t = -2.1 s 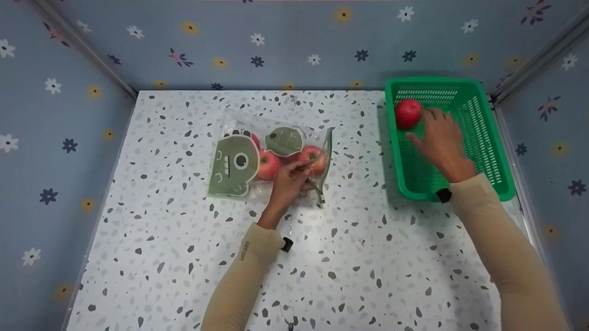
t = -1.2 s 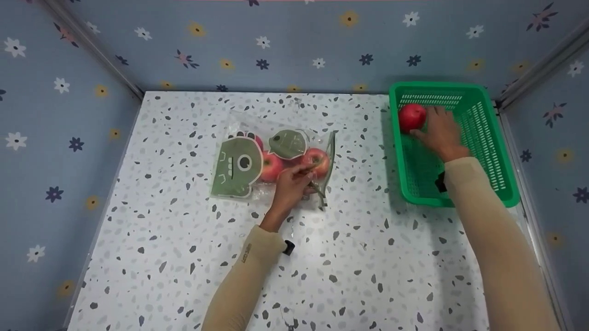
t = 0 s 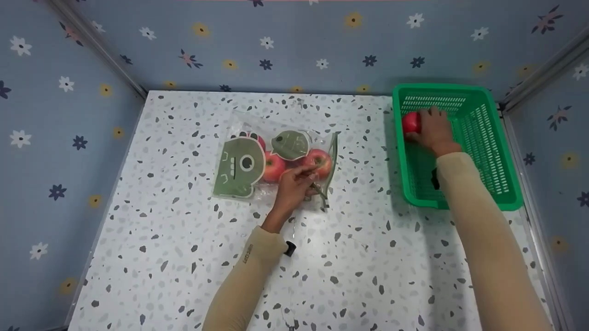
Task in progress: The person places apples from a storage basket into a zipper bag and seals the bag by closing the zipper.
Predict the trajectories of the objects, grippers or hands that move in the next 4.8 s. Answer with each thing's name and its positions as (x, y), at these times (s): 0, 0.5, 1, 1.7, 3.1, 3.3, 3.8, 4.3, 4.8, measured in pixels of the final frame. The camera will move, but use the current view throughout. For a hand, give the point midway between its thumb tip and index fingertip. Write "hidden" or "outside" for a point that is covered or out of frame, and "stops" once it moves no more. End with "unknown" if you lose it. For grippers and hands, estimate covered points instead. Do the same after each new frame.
bright red apple: (412, 123) (414, 129) (418, 129) (415, 128) (352, 164) (347, 170) (341, 174) (334, 173) (329, 172)
right hand: (407, 119) (408, 126) (412, 125) (411, 125) (348, 162) (342, 167) (337, 170) (330, 169) (322, 166)

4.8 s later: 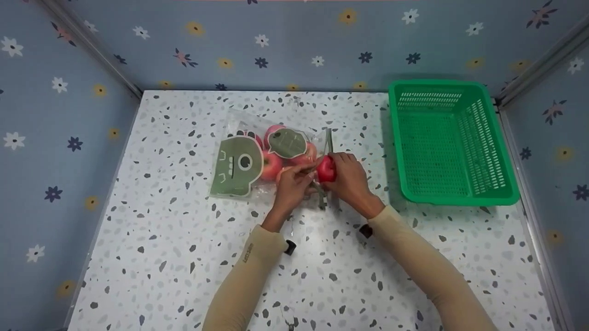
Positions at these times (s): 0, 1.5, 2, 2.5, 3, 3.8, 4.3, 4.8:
left hand: (309, 165) (308, 165) (308, 165) (308, 166) (308, 167) (308, 185) (317, 200) (311, 194)
right hand: (320, 164) (310, 161) (332, 152) (328, 131) (319, 127) (321, 126) stops

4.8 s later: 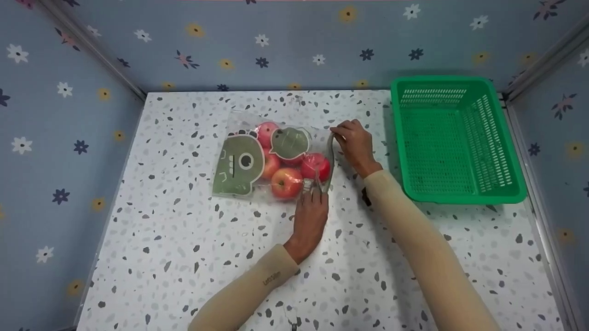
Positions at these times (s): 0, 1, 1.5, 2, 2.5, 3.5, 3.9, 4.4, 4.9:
bright red apple: (317, 167) (318, 169) (319, 171) (311, 165) (308, 157) (337, 147) (346, 154) (357, 157) (362, 159)
clear zipper bag with green cartoon print: (276, 160) (275, 158) (277, 158) (280, 154) (290, 151) (315, 150) (323, 148) (334, 148) (339, 149)
left hand: (314, 193) (307, 195) (300, 194) (285, 182) (263, 167) (249, 138) (248, 125) (257, 118) (265, 116)
right hand: (326, 127) (329, 128) (333, 130) (337, 130) (348, 130) (385, 122) (400, 113) (415, 103) (417, 100)

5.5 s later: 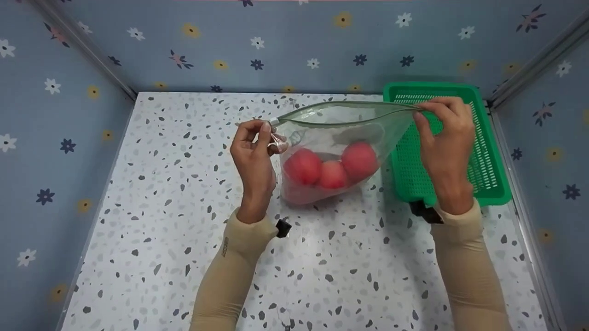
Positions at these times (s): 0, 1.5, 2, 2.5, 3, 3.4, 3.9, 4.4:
clear zipper bag with green cartoon print: (335, 150) (353, 154) (344, 156) (326, 156) (325, 155) (325, 156) (326, 158) (323, 163)
left hand: (263, 120) (269, 126) (269, 127) (263, 127) (256, 126) (253, 126) (251, 127) (245, 130)
right hand: (410, 105) (276, 118) (287, 116) (315, 110) (351, 103) (366, 104) (376, 108) (386, 115)

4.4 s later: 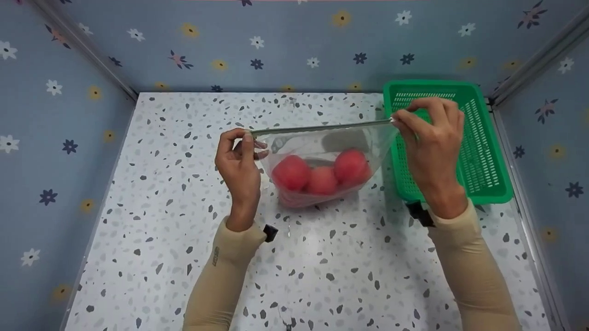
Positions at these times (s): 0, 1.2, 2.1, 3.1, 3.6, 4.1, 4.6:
clear zipper bag with green cartoon print: (322, 162) (321, 204) (324, 250) (323, 249) (317, 218) (315, 187) (318, 177)
left hand: (244, 130) (267, 173) (285, 229) (271, 185) (267, 157) (265, 131) (271, 122)
right hand: (385, 113) (380, 184) (363, 228) (352, 182) (351, 156) (350, 130) (354, 123)

